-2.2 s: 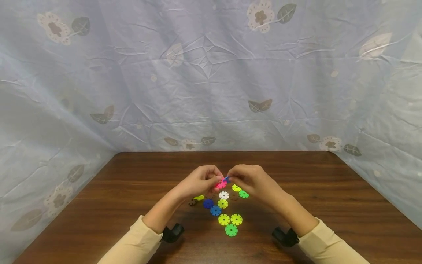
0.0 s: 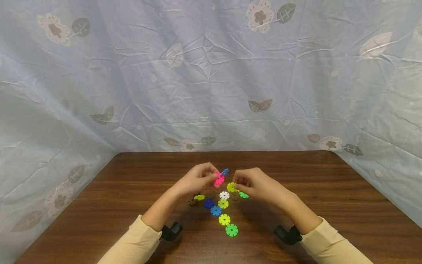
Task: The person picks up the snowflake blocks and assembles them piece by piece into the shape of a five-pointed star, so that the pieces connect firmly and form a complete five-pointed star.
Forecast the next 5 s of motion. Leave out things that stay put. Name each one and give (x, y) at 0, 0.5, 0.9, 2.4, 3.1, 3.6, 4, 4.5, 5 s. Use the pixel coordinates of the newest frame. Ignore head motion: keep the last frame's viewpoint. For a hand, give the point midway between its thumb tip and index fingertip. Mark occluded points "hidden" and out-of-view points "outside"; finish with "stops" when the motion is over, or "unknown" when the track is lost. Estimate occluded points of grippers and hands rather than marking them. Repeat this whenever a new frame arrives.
pink snowflake block: (219, 179) (219, 179) (219, 179) (219, 183) (195, 177) (185, 184) (178, 189) stops
light blue snowflake block: (225, 172) (225, 172) (225, 172) (223, 173) (199, 170) (181, 176) (179, 180) stops
yellow snowflake block: (232, 187) (229, 178) (227, 178) (224, 180) (201, 175) (184, 180) (182, 184) stops
left hand: (217, 176) (217, 176) (217, 176) (218, 179) (195, 180) (177, 185) (176, 188) (182, 176) (230, 213)
right hand: (233, 188) (231, 179) (230, 179) (227, 182) (224, 184) (226, 185) (228, 184) (238, 181) (243, 194)

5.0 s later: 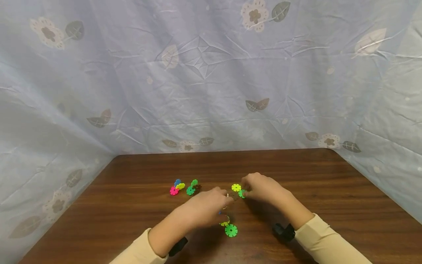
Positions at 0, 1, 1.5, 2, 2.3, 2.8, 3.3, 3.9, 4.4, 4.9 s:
green snowflake block: (231, 230) (232, 231) (227, 220) (214, 182) (213, 177) (214, 175) (215, 175) (215, 173) (216, 173) (219, 177)
green snowflake block: (243, 194) (243, 196) (241, 201) (227, 180) (223, 176) (223, 173) stops
left hand: (229, 213) (234, 229) (230, 214) (213, 178) (212, 174) (213, 172) (214, 172) (213, 169) (215, 169) (217, 175)
right hand: (242, 194) (240, 194) (241, 199) (228, 181) (225, 177) (225, 174) stops

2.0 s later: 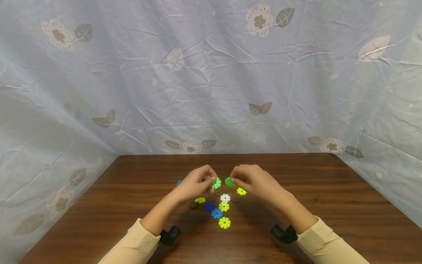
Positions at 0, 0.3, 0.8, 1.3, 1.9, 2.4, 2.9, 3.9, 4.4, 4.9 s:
green snowflake block: (216, 183) (216, 178) (217, 177) (218, 177) (218, 174) (219, 174) (222, 179) stops
green snowflake block: (230, 182) (226, 178) (226, 175) (225, 174) (225, 172) (226, 172) stops
left hand: (216, 180) (214, 175) (215, 174) (216, 174) (216, 171) (217, 171) (220, 177) stops
right hand: (230, 183) (228, 179) (228, 176) (227, 175) (228, 174) (227, 173) (228, 173) (233, 202) stops

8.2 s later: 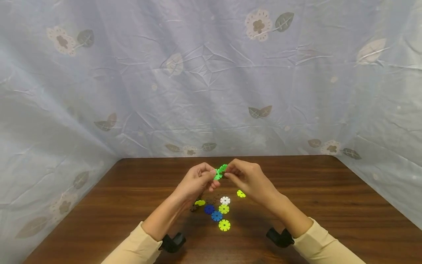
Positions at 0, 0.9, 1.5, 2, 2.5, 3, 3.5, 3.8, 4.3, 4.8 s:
green snowflake block: (218, 175) (216, 188) (189, 196) (179, 204) (171, 212) (174, 219) (174, 214) stops
green snowflake block: (223, 168) (220, 178) (195, 192) (181, 199) (180, 201) stops
brown snowflake block: (223, 175) (220, 183) (197, 198) (182, 205) (181, 207) (183, 213) stops
left hand: (215, 173) (215, 180) (189, 199) (173, 202) (176, 206) (177, 212) (190, 203) (212, 207) (225, 232) (224, 232)
right hand: (225, 176) (222, 183) (222, 182) (223, 183) (228, 185) (233, 192) (239, 196) (238, 199) (238, 204) (240, 204)

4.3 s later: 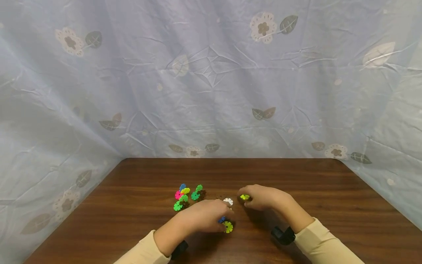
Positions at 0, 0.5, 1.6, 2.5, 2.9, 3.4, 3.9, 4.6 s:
yellow snowflake block: (228, 227) (228, 227) (228, 216) (220, 185) (220, 186) (220, 185) (218, 185) (208, 176)
yellow snowflake block: (245, 197) (246, 199) (248, 205) (229, 185) (229, 187) (227, 186) (225, 185) (213, 170)
left hand: (228, 227) (228, 228) (227, 213) (217, 183) (218, 184) (218, 184) (217, 184) (207, 174)
right hand: (241, 201) (243, 201) (247, 204) (230, 185) (229, 187) (228, 187) (225, 184) (224, 202)

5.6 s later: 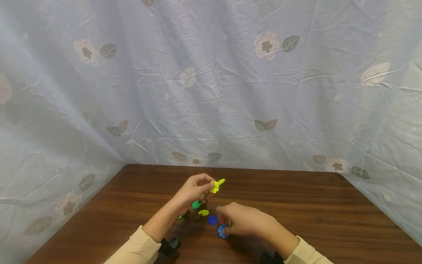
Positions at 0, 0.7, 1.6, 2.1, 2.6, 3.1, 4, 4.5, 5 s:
light blue snowflake block: (223, 231) (228, 202) (225, 187) (225, 186) (223, 189) (223, 189) (219, 185) stops
yellow snowflake block: (228, 220) (228, 220) (228, 220) (228, 220) (228, 220) (228, 220) (226, 219) (228, 221) (230, 207)
left hand: (214, 184) (215, 184) (218, 187) (218, 186) (220, 184) (223, 187) (220, 183) stops
right hand: (221, 229) (229, 202) (226, 189) (226, 187) (225, 190) (223, 190) (225, 221) (226, 221) (228, 203)

